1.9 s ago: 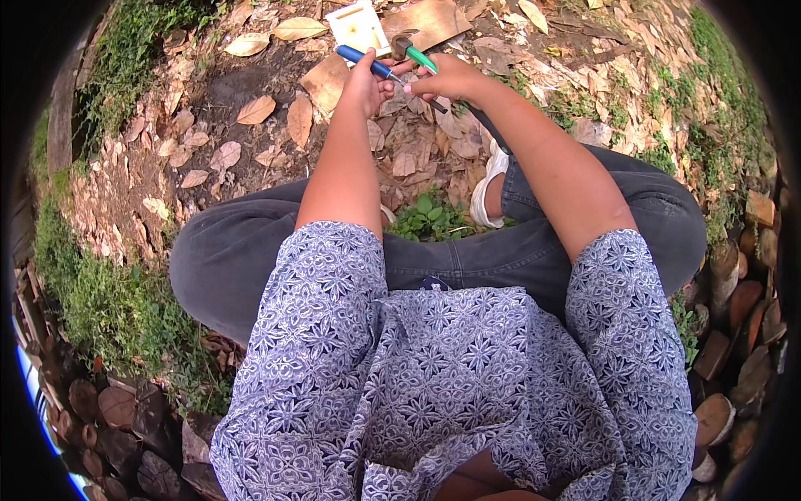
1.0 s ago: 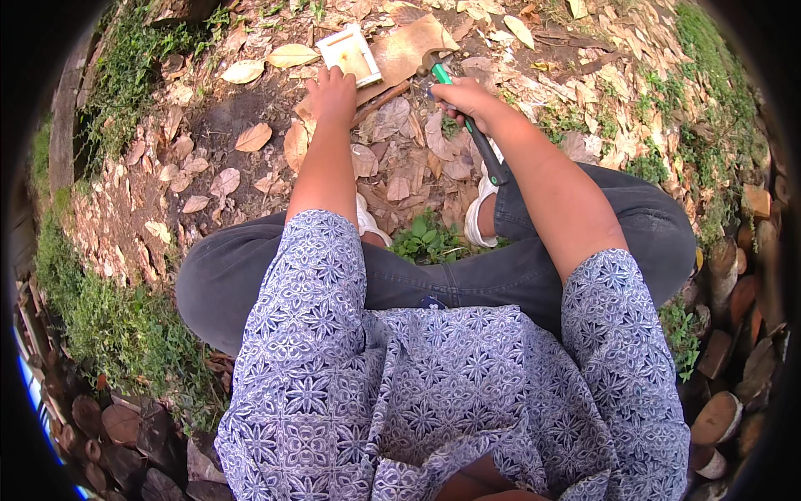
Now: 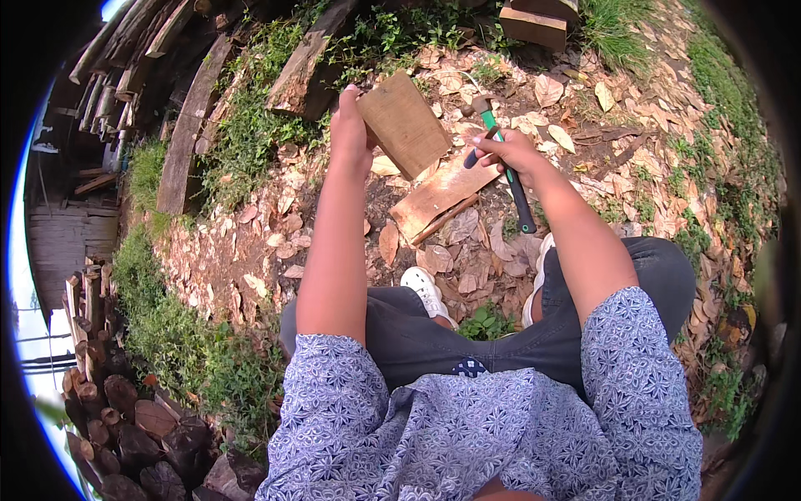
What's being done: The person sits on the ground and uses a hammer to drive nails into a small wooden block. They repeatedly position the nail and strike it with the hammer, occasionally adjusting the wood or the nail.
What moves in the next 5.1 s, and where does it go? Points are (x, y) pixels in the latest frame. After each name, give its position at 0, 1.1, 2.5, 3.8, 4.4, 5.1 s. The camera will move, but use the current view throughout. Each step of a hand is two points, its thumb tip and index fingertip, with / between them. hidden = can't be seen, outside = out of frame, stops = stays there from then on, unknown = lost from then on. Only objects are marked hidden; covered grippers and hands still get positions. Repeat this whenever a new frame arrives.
claw hammer with green and black handle: (503, 155) (494, 166) (505, 168) (493, 179) (523, 159) (537, 152)
blue-handled screwdriver: (474, 155) (506, 219) hidden hidden (553, 186) (541, 172)
small wooden block with white frame: (403, 123) (420, 232) (422, 219) (417, 228) (416, 223) hidden
left hand: (351, 88)/(375, 99) (382, 191)/(396, 183) (427, 224)/(399, 198) (410, 235)/(414, 214) (427, 215)/(428, 199) (464, 199)/(464, 179)
right hand: (474, 141)/(481, 146) (449, 203)/(465, 177) (474, 195)/(484, 183) (475, 178)/(463, 162) (503, 156)/(499, 138) (506, 140)/(509, 125)

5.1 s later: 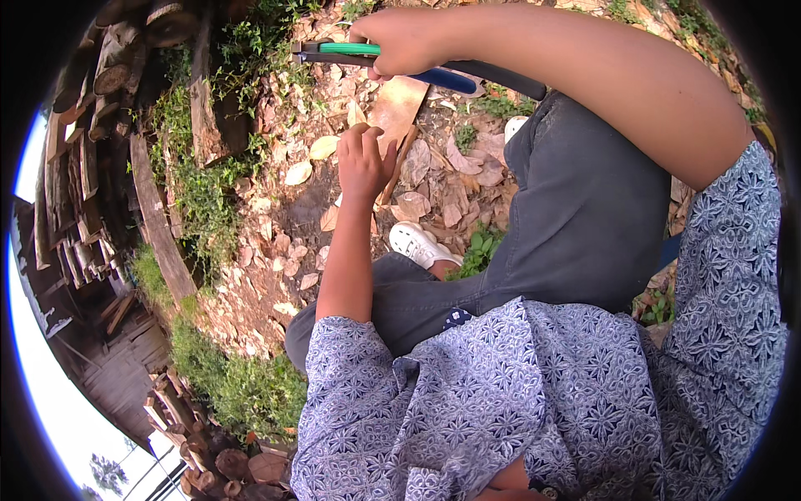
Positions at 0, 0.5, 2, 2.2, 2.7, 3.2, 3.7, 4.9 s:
claw hammer with green and black handle: (413, 60) (425, 49) (438, 38) (432, 30) (411, 28) (413, 31) (424, 27) (476, 25)
blue-handled screwdriver: (432, 76) (407, 102) (354, 124) (355, 116) (366, 131) (372, 130) (372, 129) (375, 191)
small wooden block with white frame: hidden hidden (386, 170) (386, 170) (386, 170) (386, 170) (386, 170) (363, 174)
left hand: (392, 142)/(375, 126) (412, 116)/(425, 102) (373, 125)/(362, 120) (374, 119)/(363, 112) (384, 134)/(372, 126) (387, 134)/(377, 126) (389, 132)/(376, 122) (387, 188)/(379, 175)
right hand: (370, 72)/(367, 54) (352, 57)/(367, 58) (371, 33)/(386, 52) (344, 24)/(367, 43) (309, 26)/(345, 42) (310, 27)/(342, 41) (316, 18)/(346, 33) (341, 19)/(364, 25)

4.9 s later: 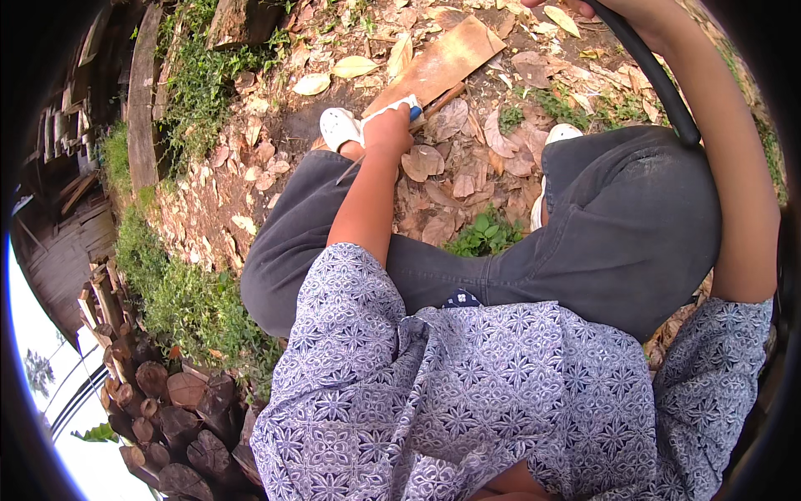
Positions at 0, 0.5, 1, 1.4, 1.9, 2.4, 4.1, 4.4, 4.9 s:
claw hammer with green and black handle: (632, 44) (646, 64) (651, 74) (645, 69) (651, 75) (645, 74) (642, 67) (646, 70) (650, 72)
blue-handled screwdriver: (388, 135) (377, 97) (391, 108) (405, 112) (386, 102) (385, 108) (399, 109) stops
small wooden block with white frame: (393, 113) (396, 109) (409, 115) (421, 127) (413, 122) (412, 119) (422, 107) (423, 117) (416, 125)
left hand: (402, 136)/(398, 121) (378, 109)/(373, 95) (396, 118)/(389, 100) (407, 122)/(402, 104) (396, 115)/(389, 105) (397, 123)/(384, 107) (408, 122)/(399, 101) (407, 126)/(400, 104) (403, 135)/(392, 118)

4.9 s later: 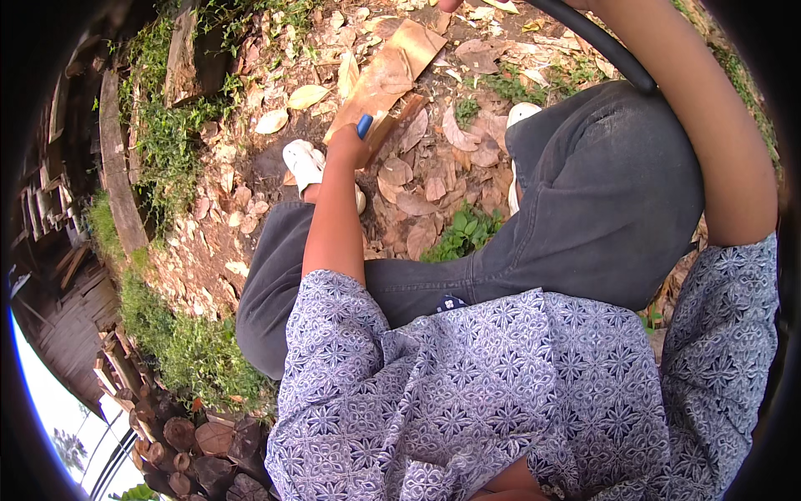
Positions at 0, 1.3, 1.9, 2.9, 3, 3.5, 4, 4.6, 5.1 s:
claw hammer with green and black handle: (582, 25) (607, 39) (627, 53) (587, 47) (600, 58) (475, 86) (453, 84) (474, 80) (493, 78)
blue-handled screwdriver: (363, 128) (379, 68) (397, 63) (388, 63) (402, 57) (375, 68) (353, 80) (381, 64) (395, 60)
left hand: (370, 149)/(357, 134) (403, 62)/(389, 64) (416, 65)/(401, 60) (407, 65)/(394, 61) (405, 66)/(394, 61) (396, 68)/(385, 66) (376, 73)/(367, 74) (400, 66)/(388, 63) (410, 64)/(396, 57)
right hand: outside outside outside outside outside (380, 24)/(384, 24) (346, 8)/(342, 13) (379, 15)/(376, 20) (407, 7)/(406, 11)

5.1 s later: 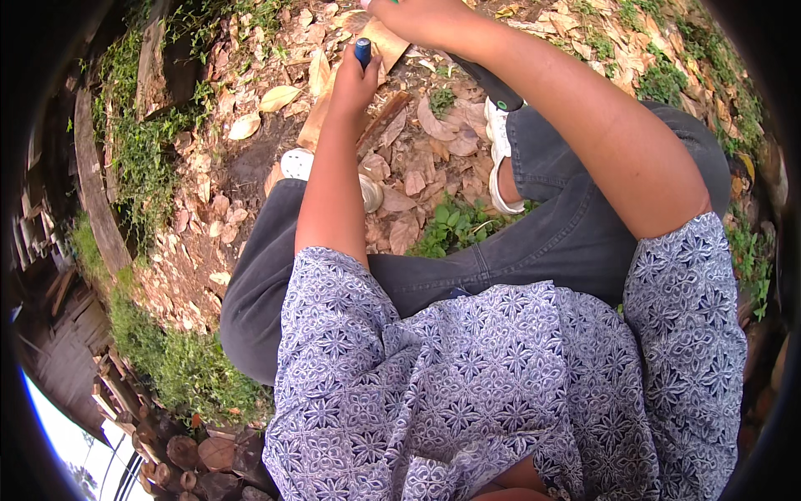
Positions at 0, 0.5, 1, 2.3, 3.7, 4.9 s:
claw hammer with green and black handle: (466, 65) (421, 50) (461, 75) (457, 79) (410, 47) (416, 53)
blue-handled screwdriver: (363, 55) (347, 60) (350, 57) (346, 59) (345, 54) (357, 56)
right hand: outside/(371, 3) (374, 18)/(366, 15) (365, 17)/(362, 19) (351, 19)/(345, 2) (356, 28)/(373, 32) (382, 47)/(386, 48)

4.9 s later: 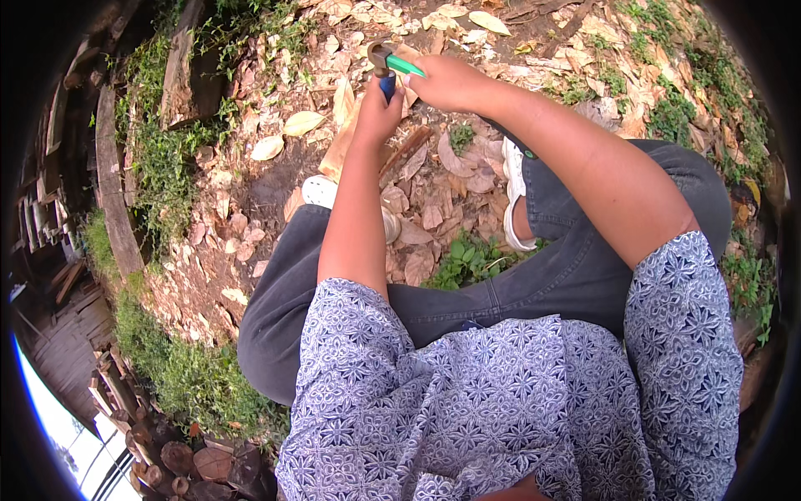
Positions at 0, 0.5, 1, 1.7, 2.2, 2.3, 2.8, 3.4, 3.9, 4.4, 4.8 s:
claw hammer with green and black handle: (444, 90) (449, 94) (451, 98) (454, 101) (434, 91) (452, 100) (428, 93) (427, 82) (447, 83) (417, 67) (415, 83)
blue-handled screwdriver: (387, 88) (391, 88) (390, 88) (392, 90) (379, 92) (388, 86) (375, 98) (379, 87) (385, 83) (371, 82) (364, 87)
left hand: (405, 89)/(394, 80) (407, 87)/(398, 81) (405, 90)/(396, 82) (406, 91)/(398, 75) (399, 91)/(391, 84) (402, 91)/(394, 83) (397, 95)/(388, 83) (398, 86)/(388, 80) (399, 87)/(386, 79) (389, 84)/(379, 79) (385, 89)/(376, 82)
right hand: (412, 82)/(416, 82) (414, 85)/(413, 80) (410, 88)/(423, 91) (417, 92)/(427, 95) (403, 68)/(412, 70) (408, 72)/(419, 75) (399, 75)/(407, 77) (382, 63)/(390, 64) (396, 64)/(406, 68) (380, 47)/(380, 46) (383, 64)/(380, 60)

